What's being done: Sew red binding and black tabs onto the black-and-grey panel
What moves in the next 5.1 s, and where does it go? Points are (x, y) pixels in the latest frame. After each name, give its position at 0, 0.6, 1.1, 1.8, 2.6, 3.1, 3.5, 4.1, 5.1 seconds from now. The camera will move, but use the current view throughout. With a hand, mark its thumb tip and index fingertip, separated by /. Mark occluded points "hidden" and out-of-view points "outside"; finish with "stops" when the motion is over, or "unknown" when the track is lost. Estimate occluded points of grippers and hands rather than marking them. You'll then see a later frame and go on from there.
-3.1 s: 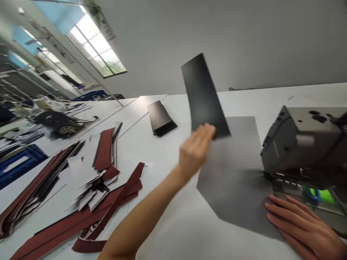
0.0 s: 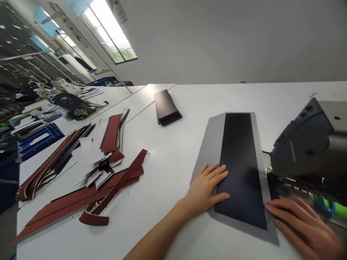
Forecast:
long black panel: (240, 166) (242, 162) (248, 146) (254, 142) (253, 142) (254, 144) (251, 144) stops
grey panel with red reverse: (230, 173) (230, 173) (241, 150) (248, 145) (247, 146) (248, 148) (243, 147) stops
left hand: (230, 199)/(227, 173) (243, 212)/(248, 191) (260, 204)/(269, 198) (260, 198)/(270, 194) (262, 198)/(270, 193) (243, 167)/(249, 154) (238, 176)/(244, 157) (257, 207)/(259, 194) (257, 191)/(269, 196)
right hand: (282, 221)/(268, 208) (285, 221)/(270, 215) (291, 217)/(273, 210) (293, 214)/(274, 205) (293, 214)/(273, 205) (298, 213)/(282, 208) (295, 211)/(280, 202) (281, 202)/(279, 213) (297, 208)/(279, 202)

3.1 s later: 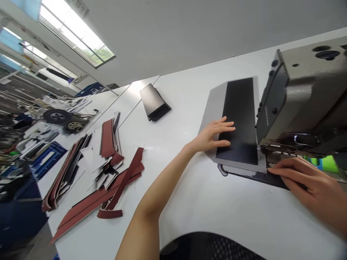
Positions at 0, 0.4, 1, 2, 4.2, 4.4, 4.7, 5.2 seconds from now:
long black panel: (240, 120) (239, 120) (237, 120) (238, 119) (225, 116) (204, 154) (202, 168) (200, 168)
grey panel with red reverse: (232, 124) (229, 125) (227, 124) (229, 124) (218, 121) (204, 167) (203, 184) (198, 184)
left hand: (232, 144)/(237, 130) (230, 153)/(234, 135) (248, 177)/(249, 165) (247, 163)/(260, 165) (248, 149)/(251, 150) (245, 168)/(255, 161) (254, 181)/(257, 167) (258, 196)/(262, 176)
right hand: (284, 175)/(270, 173) (283, 174)/(269, 169) (270, 168)/(269, 178) (283, 171)/(268, 169) unknown

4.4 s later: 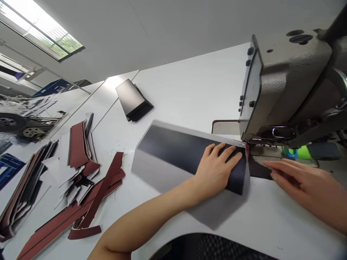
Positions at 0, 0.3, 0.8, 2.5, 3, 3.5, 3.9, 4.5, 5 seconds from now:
long black panel: (190, 155) (189, 169) (187, 169) (203, 165) (203, 164) (189, 171) stops
grey panel with red reverse: (189, 170) (189, 186) (186, 187) (200, 181) (200, 181) (189, 187) stops
left hand: (231, 165)/(241, 157) (240, 177)/(243, 163) (245, 192)/(248, 171) (220, 217)/(227, 198) (241, 202)/(254, 183) (244, 192)/(253, 175) (241, 190)/(254, 174) (242, 184)/(259, 173) (241, 185)/(253, 175)
right hand: (274, 178)/(264, 169) (266, 192)/(262, 180) (263, 196)/(255, 182) unknown

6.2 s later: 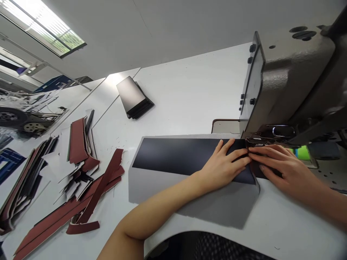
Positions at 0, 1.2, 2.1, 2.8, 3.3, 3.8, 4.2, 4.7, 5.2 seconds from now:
long black panel: (191, 157) (193, 141) (192, 142) (193, 144) (192, 142) (192, 136) (192, 136) (191, 133) (184, 166)
grey panel with red reverse: (192, 175) (193, 154) (191, 156) (190, 156) (189, 155) (190, 149) (189, 149) (190, 146) (190, 181)
left hand: (244, 167)/(248, 159) (238, 157)/(253, 153) (245, 168)/(243, 170) (236, 168)/(250, 173) (234, 170)/(246, 170) (234, 162)/(244, 162) (233, 162)/(243, 163) (234, 152)/(244, 153) (238, 158)/(248, 153)
right hand: (262, 165)/(249, 157) (260, 169)/(250, 167) (255, 166)/(249, 166) (254, 158)/(252, 163) (258, 164)/(249, 163) (267, 165)/(250, 156) (265, 164)/(250, 156) (263, 160)/(249, 149) (265, 157)/(253, 152)

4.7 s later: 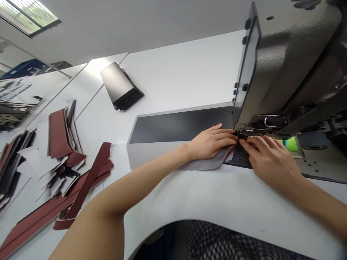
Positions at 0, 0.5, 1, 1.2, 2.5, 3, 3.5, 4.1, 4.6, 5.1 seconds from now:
long black panel: (183, 126) (176, 159) (175, 161) (175, 160) (179, 153) (180, 142) (183, 129) (182, 131) (178, 194) (184, 190)
grey panel with red reverse: (182, 139) (181, 174) (181, 175) (182, 175) (184, 167) (184, 154) (186, 141) (185, 143) (199, 197) (203, 193)
left hand: (226, 145)/(236, 145) (230, 151)/(240, 146) (232, 150)/(243, 144) (234, 153)/(245, 148) (229, 164)/(243, 163) (230, 152)/(240, 150) (227, 134)/(237, 135) (225, 136)/(236, 141) (234, 153)/(238, 147) (237, 151)/(236, 145)
right hand: (254, 152)/(241, 141) (256, 149)/(245, 145) (256, 150)/(244, 146) (260, 152)/(248, 150) (258, 166)/(245, 171) (260, 157)/(241, 157) (256, 152)/(242, 143) (258, 152)/(243, 145) (255, 158)/(239, 156) (254, 157)/(240, 153)

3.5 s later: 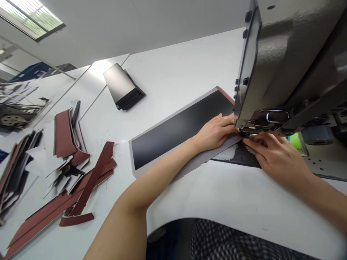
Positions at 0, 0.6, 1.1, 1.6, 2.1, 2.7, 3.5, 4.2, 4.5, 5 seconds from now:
long black panel: (184, 128) (183, 129) (179, 192) (185, 188) (187, 180) (189, 175) (186, 184) (188, 182) (188, 178) (189, 171)
grey panel with red reverse: (188, 139) (187, 141) (201, 195) (204, 191) (205, 184) (207, 181) (205, 189) (205, 187) (206, 183) (206, 176)
small black tab: hidden hidden hidden hidden hidden (317, 134) (249, 161) (248, 158) (248, 156) (250, 146)
left hand: (229, 132)/(239, 133) (227, 134)/(238, 139) (236, 152)/(240, 145) (239, 149)/(238, 143) (233, 146)/(235, 139) (227, 169)/(236, 167) (238, 180)/(242, 164) (239, 179)/(242, 166) (239, 176)/(242, 162) (239, 161)/(242, 151)
right hand: (259, 150)/(245, 141) (261, 150)/(245, 143) (257, 156)/(241, 154) (256, 155)/(242, 151) (305, 149)/(299, 151) (319, 138)/(315, 141) (256, 160)/(252, 158) (255, 171)/(243, 168) (256, 166)/(243, 163) (282, 140)/(280, 146)

